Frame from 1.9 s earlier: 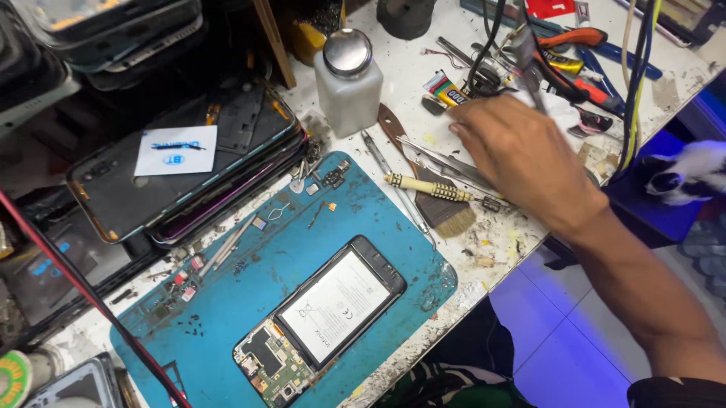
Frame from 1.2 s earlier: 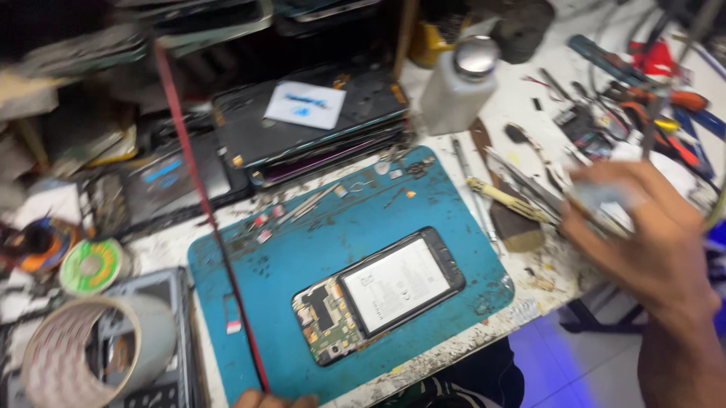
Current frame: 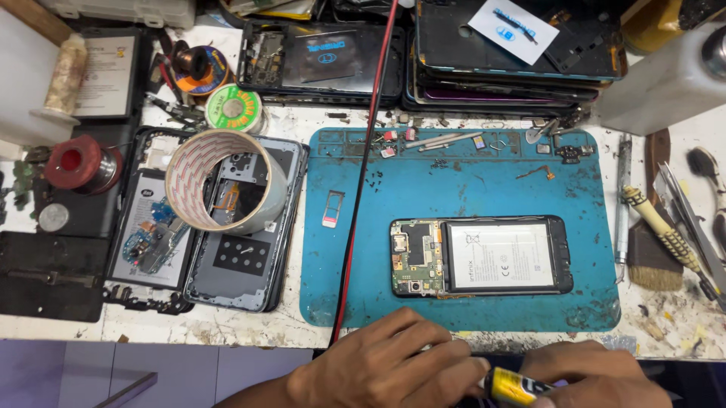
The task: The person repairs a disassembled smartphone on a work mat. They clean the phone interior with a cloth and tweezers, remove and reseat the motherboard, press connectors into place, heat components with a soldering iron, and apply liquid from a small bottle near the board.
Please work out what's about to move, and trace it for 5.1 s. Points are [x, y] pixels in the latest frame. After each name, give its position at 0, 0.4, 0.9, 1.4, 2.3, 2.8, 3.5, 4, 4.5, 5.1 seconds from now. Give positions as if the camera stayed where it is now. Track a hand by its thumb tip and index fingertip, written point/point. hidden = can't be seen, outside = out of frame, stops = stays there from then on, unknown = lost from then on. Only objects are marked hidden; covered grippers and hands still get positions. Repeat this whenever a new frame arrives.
yellow glue tube: [520, 389] [650, 365] [578, 237] [597, 230] [670, 322] [640, 358] outside outside outside outside
small white tube cap: [464, 360] [414, 328] hidden hidden [332, 231] stops
opened smartphone with white battery and green board: [480, 256] [480, 256] [480, 256] [485, 264] [508, 309] [519, 292] [508, 286] [500, 280] stops
left hand: [463, 390]/[474, 360] [410, 346]/[401, 322] [378, 309]/[368, 249] [414, 311]/[424, 245] [478, 356]/[481, 297] [483, 345]/[460, 284] [492, 362]/[468, 312] stops
right hand: outside/[550, 394] outside/[613, 388] [546, 332]/[570, 276] [544, 320]/[579, 262] [584, 348]/[561, 324] outside/[701, 385] outside/[603, 396] outside/[571, 391] outside/[572, 403] outside

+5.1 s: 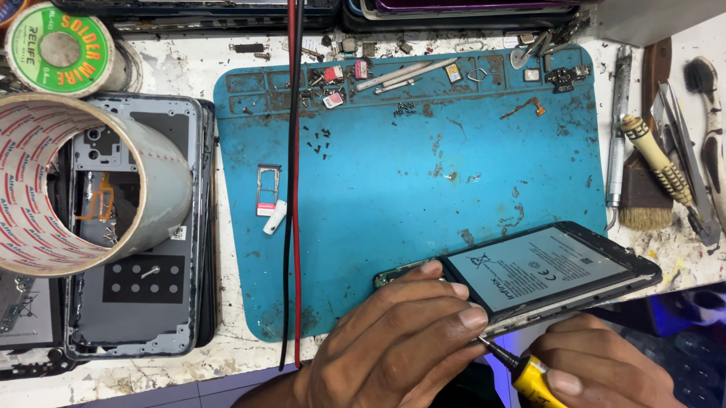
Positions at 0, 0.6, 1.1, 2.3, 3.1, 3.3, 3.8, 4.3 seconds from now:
yellow glue tube: [540, 385] [544, 385] [545, 384] [551, 382] [551, 380] [553, 380] [561, 377] [563, 376]
right hand: [553, 375]/[553, 366] [559, 377]/[562, 359] [561, 369]/[561, 357] [566, 378]/[567, 363] [562, 388]/[572, 360] [565, 387]/[572, 357] [552, 387]/[580, 352] [561, 387]/[579, 353]

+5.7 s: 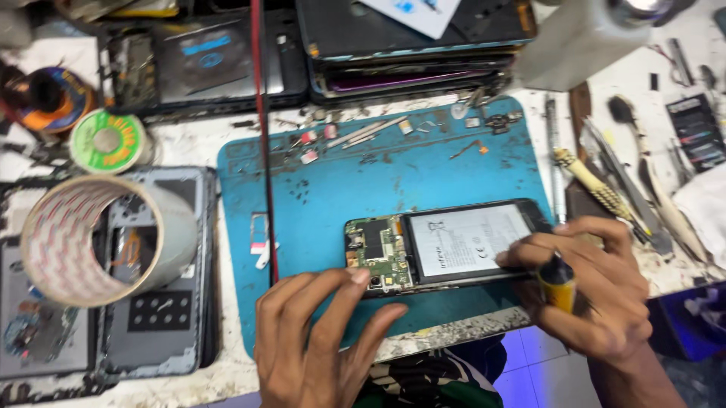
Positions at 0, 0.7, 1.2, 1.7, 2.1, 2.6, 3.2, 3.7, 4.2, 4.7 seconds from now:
yellow glue tube: [559, 289] [528, 294] [470, 370] [433, 376] [401, 380] [341, 358] hidden hidden hidden hidden
small white tube cap: [264, 256] [264, 256] [264, 256] [264, 256] [264, 256] [342, 301] [472, 375] [475, 376] [469, 379] [463, 376]
left hand: [390, 311]/[358, 277] [356, 322]/[333, 296] [434, 372]/[434, 365] unknown
right hand: [509, 278]/[537, 298] [516, 321]/[514, 304] [490, 388]/[492, 371] [490, 341]/[470, 333] [456, 365]/[434, 336] [317, 245]/[288, 228] [487, 373]/[482, 334] [484, 361]/[479, 337] [479, 365]/[474, 336] [474, 365]/[470, 336]

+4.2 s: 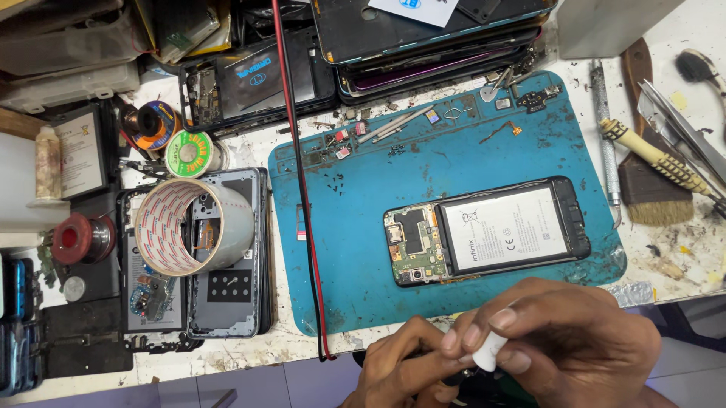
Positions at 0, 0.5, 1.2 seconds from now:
small white tube cap: [489, 351] [483, 349] [491, 372]
left hand: [454, 368]/[465, 349] [454, 365]/[460, 349] [464, 386]/[442, 326]
right hand: [508, 344]/[501, 313] [504, 343]/[497, 313] [503, 391]/[502, 365]

